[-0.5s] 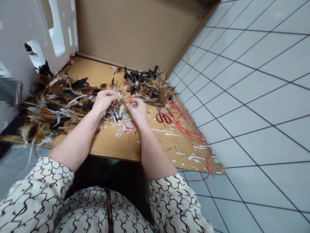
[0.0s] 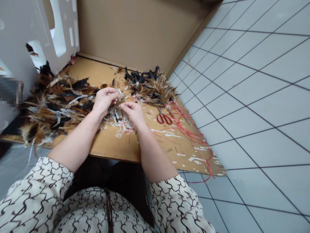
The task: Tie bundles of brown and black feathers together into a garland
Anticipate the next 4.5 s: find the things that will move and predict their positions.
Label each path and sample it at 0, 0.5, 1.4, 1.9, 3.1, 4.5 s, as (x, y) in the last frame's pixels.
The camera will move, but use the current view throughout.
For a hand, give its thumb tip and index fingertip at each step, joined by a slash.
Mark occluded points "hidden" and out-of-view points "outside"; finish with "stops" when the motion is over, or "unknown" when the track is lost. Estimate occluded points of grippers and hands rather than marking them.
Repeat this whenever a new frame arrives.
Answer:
small pale feather tuft: (121, 96) (124, 97) (125, 101) (125, 101) (126, 103) (124, 103)
left hand: (121, 93)/(117, 93) (126, 96)/(121, 96) (127, 102)/(124, 101) (126, 101)/(122, 100) (124, 104)/(124, 102) (124, 101)/(122, 99)
right hand: (119, 105)/(119, 107) (122, 100)/(122, 105) (124, 102)/(127, 103) (125, 102)/(126, 102) (127, 102)/(128, 103) (124, 103)/(123, 102)

